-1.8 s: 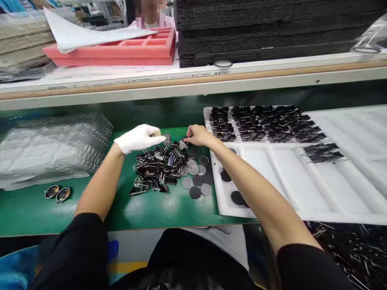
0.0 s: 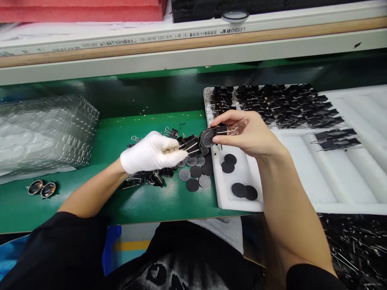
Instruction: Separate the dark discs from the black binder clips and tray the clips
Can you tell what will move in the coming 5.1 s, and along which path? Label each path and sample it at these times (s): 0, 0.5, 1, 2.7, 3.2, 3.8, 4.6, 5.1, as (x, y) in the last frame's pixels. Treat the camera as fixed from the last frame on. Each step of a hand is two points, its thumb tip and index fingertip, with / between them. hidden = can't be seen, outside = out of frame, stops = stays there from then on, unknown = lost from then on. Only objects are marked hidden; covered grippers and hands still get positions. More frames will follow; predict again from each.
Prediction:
black binder clip: (191, 145) (195, 147) (190, 138) (337, 149) hidden hidden hidden hidden
black binder clip: (221, 130) (217, 135) (216, 134) (364, 148) hidden hidden hidden hidden
round case with dark disc cover: (208, 137) (206, 141) (202, 136) (350, 148) hidden hidden hidden hidden
round watch case: (48, 190) (48, 190) (48, 190) (48, 190) (48, 190) (48, 190) (52, 195) (68, 181)
dark disc: hidden hidden hidden (219, 142) (219, 142) hidden hidden (228, 146)
left hand: (183, 152)/(162, 156) (185, 155)/(166, 158) (189, 132)/(182, 156) (176, 132)/(180, 130) (128, 124)/(134, 117) (127, 137)/(147, 133) (65, 189)/(41, 196) (81, 174)/(69, 182)
right hand: (209, 139)/(211, 127) (205, 144)/(206, 135) (205, 154)/(205, 123) (365, 160)/(358, 153) (308, 153)/(303, 147) (219, 150)/(217, 140) unknown

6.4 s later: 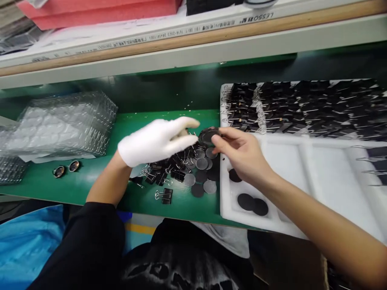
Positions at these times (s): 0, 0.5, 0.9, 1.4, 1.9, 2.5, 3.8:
round watch case: (207, 135) (221, 135) (231, 145) (225, 151) (246, 130) (236, 132) (234, 160)
dark disc: (210, 138) (224, 139) (224, 148) (212, 151) (224, 130) (225, 129) (216, 155)
black binder clip: hidden hidden (211, 138) (216, 132) (199, 115) (212, 121) hidden
left hand: (194, 140)/(198, 129) (185, 147)/(174, 155) (199, 137)/(183, 148) (212, 91)/(207, 121) (195, 53)/(199, 96) (209, 72)/(211, 105) (218, 125)/(204, 132)
right hand: (211, 136)/(208, 135) (222, 136)/(217, 138) (217, 155)/(209, 152) (205, 153)/(201, 142) (222, 137)/(217, 129) (219, 135)/(213, 127) (206, 158)/(203, 154)

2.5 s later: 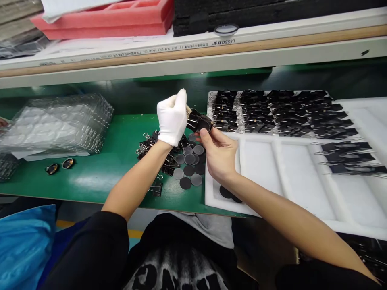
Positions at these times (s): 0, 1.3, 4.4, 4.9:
round watch case: (204, 123) (196, 145) (366, 179) hidden
dark disc: (204, 126) (196, 146) (366, 179) hidden
black binder clip: (195, 120) hidden (350, 180) hidden
left hand: (190, 81)/(194, 107) (197, 122)/(187, 128) unknown
right hand: (199, 130)/(196, 125) (189, 148)/(186, 146) (352, 180)/(363, 166) unknown

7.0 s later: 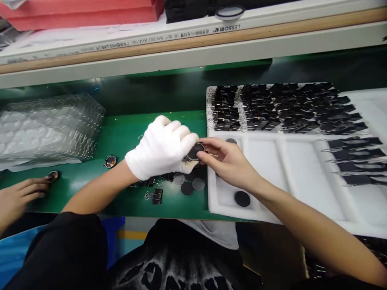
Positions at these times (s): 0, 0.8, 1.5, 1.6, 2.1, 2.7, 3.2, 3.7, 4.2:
round watch case: (195, 153) (206, 158) (207, 157) (212, 145) (212, 144) (218, 138) (210, 155) (218, 146) (216, 163)
dark disc: (197, 151) (206, 160) (206, 159) (212, 148) (212, 147) (219, 139) (211, 157) (218, 148) (216, 164)
black binder clip: hidden hidden (194, 150) (191, 144) (200, 148) (214, 150) (218, 155) (223, 159) (227, 164)
black binder clip: hidden hidden hidden hidden hidden (181, 122) (200, 144) (197, 148) (204, 163)
left hand: (196, 156)/(190, 143) (176, 128)/(167, 134) (190, 160)/(172, 158) (186, 154)/(169, 158) (191, 157)/(177, 164) (178, 122)/(164, 128) (191, 154)/(175, 154) (187, 154)/(169, 159) (196, 171)/(174, 169)
right hand: (193, 155)/(196, 146) (200, 162)/(198, 154) (202, 163)/(200, 157) (207, 150)/(205, 145) (205, 152)/(203, 144) (215, 134)/(206, 138) (205, 161)/(200, 158) (210, 151)/(212, 156) (210, 172)/(213, 176)

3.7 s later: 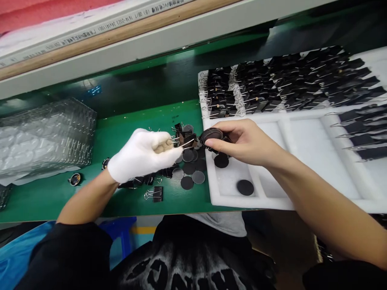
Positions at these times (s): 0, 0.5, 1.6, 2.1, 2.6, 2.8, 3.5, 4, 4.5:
round watch case: (212, 135) (212, 154) (368, 150) outside hidden hidden hidden hidden hidden
round watch case: (106, 164) (106, 164) (106, 164) (106, 164) (106, 164) (106, 164) (107, 159) (182, 146) (194, 134)
dark disc: (212, 138) (212, 156) (368, 150) outside hidden hidden hidden hidden hidden
dark disc: hidden hidden (226, 150) (226, 150) (226, 150) (226, 150) (211, 137) (191, 141) (201, 136)
black binder clip: (219, 150) (224, 154) outside outside hidden hidden hidden hidden hidden
black binder clip: (189, 141) (199, 156) (338, 153) outside hidden hidden hidden hidden hidden
left hand: (180, 149)/(162, 157) (191, 165)/(167, 166) unknown
right hand: (203, 143)/(207, 147) (206, 165)/(210, 168) (356, 157)/(339, 144) outside (314, 172)/(310, 159) (234, 172)/(225, 159) (202, 136)/(210, 141) (180, 149)/(182, 133) (191, 135)/(197, 131)

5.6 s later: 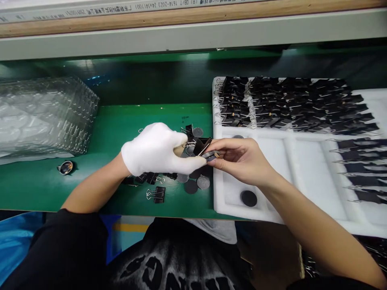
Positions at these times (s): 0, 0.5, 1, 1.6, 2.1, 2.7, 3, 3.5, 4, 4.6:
round watch case: (210, 155) (223, 130) (174, 108) (168, 120) (158, 120) (155, 120) (156, 121) (156, 121) (158, 122) (169, 120)
dark disc: (210, 157) (223, 132) (177, 110) (171, 122) (162, 121) (160, 121) (159, 121) (161, 122) (163, 123) (172, 122)
black binder clip: (201, 146) (163, 105) (158, 117) (153, 125) (155, 125) (154, 125) (150, 123) (151, 121) (152, 121) (163, 122)
left hand: (200, 158)/(168, 154) (161, 106)/(146, 122) (142, 75)/(140, 96) (145, 101)/(146, 98) (144, 102)/(147, 97) (143, 96)/(147, 102) (141, 98)/(144, 110) (156, 122)/(156, 111) (157, 127)/(158, 115) (167, 129)/(165, 119)
right hand: (203, 165)/(205, 157) (220, 128)/(220, 117) (170, 121)/(171, 108) (171, 131)/(165, 118) (163, 126)/(156, 119) (163, 126)/(154, 114) (167, 131)/(168, 131) (176, 116)/(179, 119) (163, 95)/(167, 99) (179, 92)/(180, 97)

